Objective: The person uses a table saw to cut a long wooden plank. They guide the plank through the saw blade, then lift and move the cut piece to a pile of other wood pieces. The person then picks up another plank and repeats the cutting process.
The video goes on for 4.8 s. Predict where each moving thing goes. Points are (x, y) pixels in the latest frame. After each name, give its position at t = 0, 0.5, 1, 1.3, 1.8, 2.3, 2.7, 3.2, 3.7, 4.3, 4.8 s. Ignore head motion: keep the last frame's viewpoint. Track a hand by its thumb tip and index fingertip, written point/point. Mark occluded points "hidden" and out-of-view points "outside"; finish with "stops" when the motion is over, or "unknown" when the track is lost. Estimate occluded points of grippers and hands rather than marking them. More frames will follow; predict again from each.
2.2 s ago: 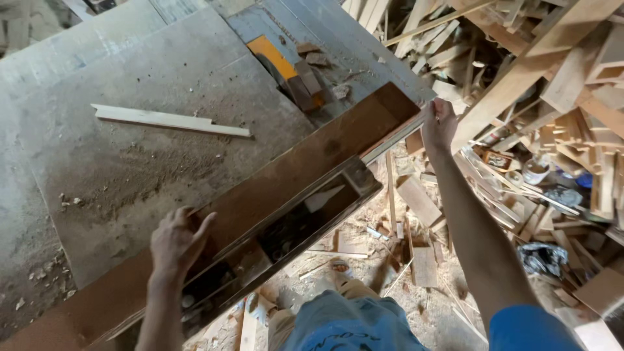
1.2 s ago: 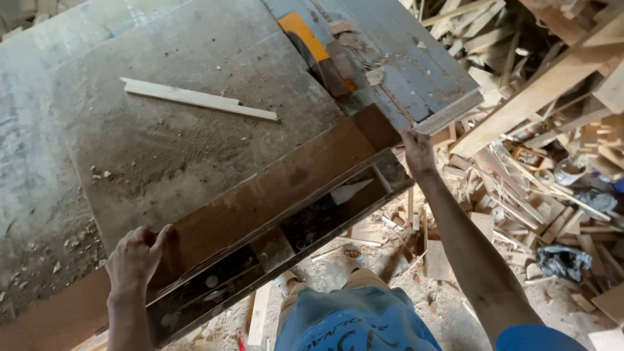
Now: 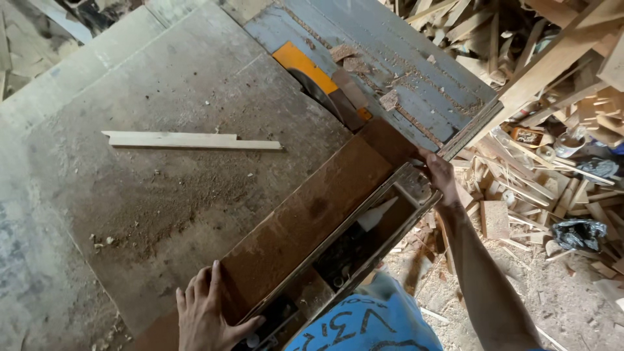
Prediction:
long reddish-brown wooden plank: (213, 297) (212, 289) (227, 280) (224, 281) (223, 277) (222, 277) (219, 292) (186, 321) (196, 307) (187, 283) (183, 271)
wooden saw sled with box-shaped fence: (312, 291) (312, 291) (312, 291) (312, 291) (312, 291) (312, 291) (312, 291) (294, 269) (290, 263) (276, 250) (270, 244)
left hand: (261, 317)/(216, 261) (257, 306)/(215, 253) (351, 240)/(298, 181) (344, 238)/(296, 188) (341, 236)/(291, 190) (342, 236)/(289, 195) (339, 237)/(288, 193) (336, 232)/(284, 191) (328, 226)/(282, 187) (314, 213)/(270, 176) (307, 207)/(266, 172)
right hand: (429, 158)/(418, 152) (428, 169)/(409, 146) (429, 159)/(411, 139) (435, 155)/(412, 145) (444, 152)/(407, 150) (442, 149)/(412, 151) (394, 225)/(398, 186) (324, 223)/(330, 203) (310, 198)/(333, 194) (297, 176)/(319, 178) (291, 170)/(313, 173)

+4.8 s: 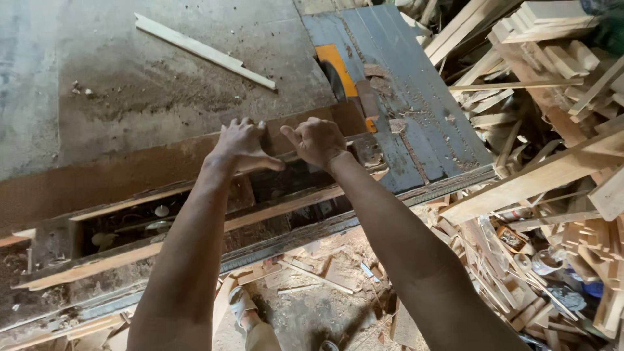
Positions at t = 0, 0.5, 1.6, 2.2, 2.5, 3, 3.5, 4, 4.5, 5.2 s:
long reddish-brown wooden plank: (141, 171) (142, 165) (132, 156) (135, 151) (135, 149) (135, 144) (136, 139) (131, 133) (104, 134) (65, 155)
wooden saw sled with box-shaped fence: (234, 195) (234, 189) (233, 178) (232, 173) (231, 170) (231, 165) (230, 161) (231, 153) (230, 149) (226, 160)
left hand: (284, 173)/(262, 130) (282, 167)/(260, 131) (281, 155)/(260, 123) (278, 148)/(261, 125) (277, 147)/(260, 124) (277, 141)/(259, 119) (275, 137)/(257, 116) (272, 131)/(255, 112) (242, 116)/(216, 76) (163, 118)/(144, 123)
right hand: (285, 130)/(304, 148) (283, 123)/(302, 142) (281, 112)/(302, 131) (279, 107)/(300, 126) (278, 105)/(298, 124) (276, 101)/(296, 119) (275, 97)/(294, 113) (276, 90)/(293, 105) (284, 88)/(297, 101) (203, 106)/(226, 101)

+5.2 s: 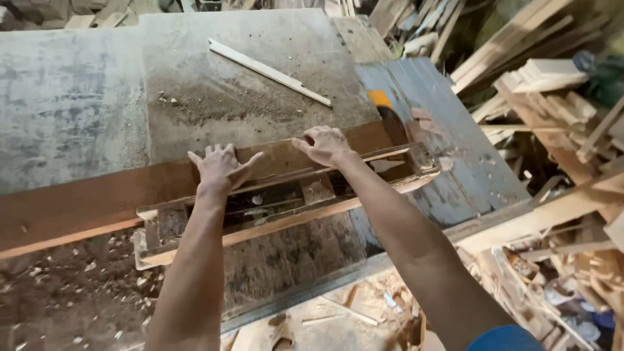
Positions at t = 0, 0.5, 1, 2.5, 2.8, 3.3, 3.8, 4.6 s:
long reddish-brown wooden plank: (171, 183) (172, 227) (144, 251) (104, 258) (107, 257) outside (183, 312) (188, 323)
wooden saw sled with box-shaped fence: (312, 191) (320, 229) (329, 237) (342, 240) (342, 240) (342, 240) (342, 240) (336, 235)
left hand: (264, 153)/(235, 156) (267, 191)/(238, 188) (272, 205)/(245, 198) (14, 300)/(77, 280) (9, 307)/(62, 273) outside outside outside
right hand: (293, 142)/(304, 138) (299, 174)/(310, 169) (308, 186)/(319, 176) (217, 220)/(231, 194) (215, 219)/(238, 200) (242, 264)/(293, 229) (361, 333)/(363, 324) (266, 243)/(265, 225)

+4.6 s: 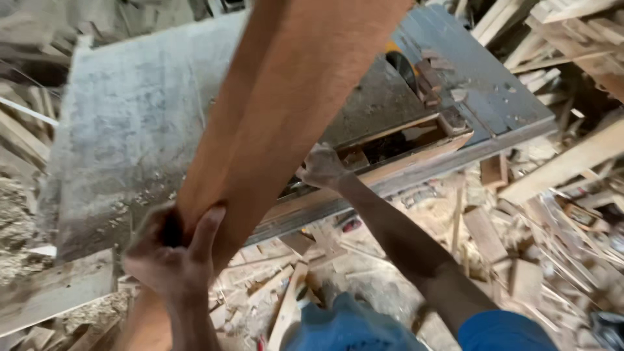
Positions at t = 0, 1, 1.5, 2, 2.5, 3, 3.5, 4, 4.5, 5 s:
long reddish-brown wooden plank: (239, 161) (295, 167) (261, 187) (266, 193) (241, 205) (254, 200) (257, 195) (289, 183) (287, 170) (288, 145)
wooden saw sled with box-shaped fence: (353, 161) (368, 198) (368, 198) (368, 198) (368, 198) (368, 198) (368, 198) (365, 195) (356, 187) (346, 168)
left hand: (217, 203)/(191, 214) (283, 146)/(271, 166) (216, 172)/(207, 182) (220, 183)/(207, 193) (202, 174)/(206, 194) (192, 187)/(183, 218) (216, 185)/(198, 171) (386, 181)/(351, 143) (368, 175)/(341, 139) (365, 149)/(332, 120)
right hand: (294, 165)/(293, 154) (330, 144)/(338, 141) (322, 153)/(334, 144) (324, 162)/(336, 149) (320, 161)/(332, 152) (308, 168)/(320, 157) (318, 162)/(324, 143) (387, 186)/(396, 154) (391, 167)/(390, 150) (382, 146)/(379, 129)

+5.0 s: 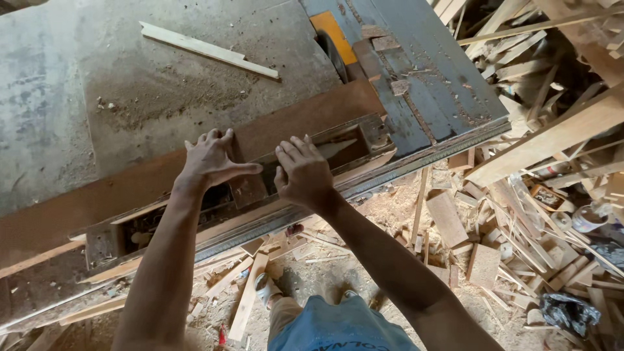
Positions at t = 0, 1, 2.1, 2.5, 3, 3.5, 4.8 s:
long reddish-brown wooden plank: (151, 180) (132, 166) (129, 155) (127, 153) (129, 147) (129, 141) (129, 123)
wooden saw sled with box-shaped fence: (248, 190) (243, 170) (240, 159) (240, 156) (238, 149) (237, 144) (231, 131)
left hand: (262, 172)/(231, 131) (254, 152)/(228, 116) (251, 139)/(224, 106) (249, 138)/(223, 105) (248, 131)/(221, 99) (246, 127)/(220, 95) (240, 112)/(215, 82)
right hand: (280, 170)/(277, 149) (271, 150)/(267, 129) (269, 137)/(265, 118) (268, 135)/(265, 114) (266, 130)/(263, 110) (264, 125)/(261, 105) (258, 109)/(256, 89)

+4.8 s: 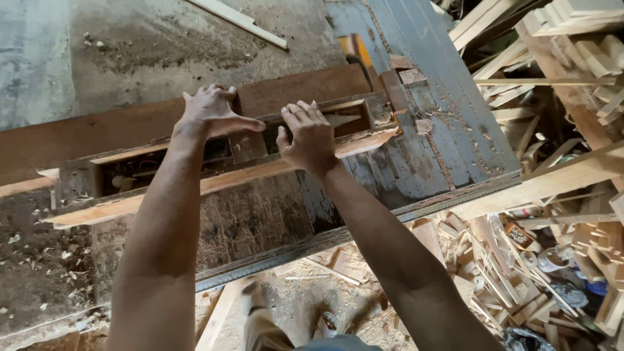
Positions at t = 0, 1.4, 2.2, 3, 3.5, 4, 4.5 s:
long reddish-brown wooden plank: (132, 129) (103, 242) (42, 244) (24, 250) outside outside outside
wooden saw sled with box-shaped fence: (247, 149) (269, 234) (268, 233) (268, 233) (268, 233) (268, 233) hidden
left hand: (262, 132)/(234, 92) (290, 217)/(257, 171) (98, 183)/(65, 197) outside outside outside outside
right hand: (281, 131)/(282, 109) (299, 211)/(309, 187) (218, 182)/(235, 173) (217, 192)/(238, 173) unknown

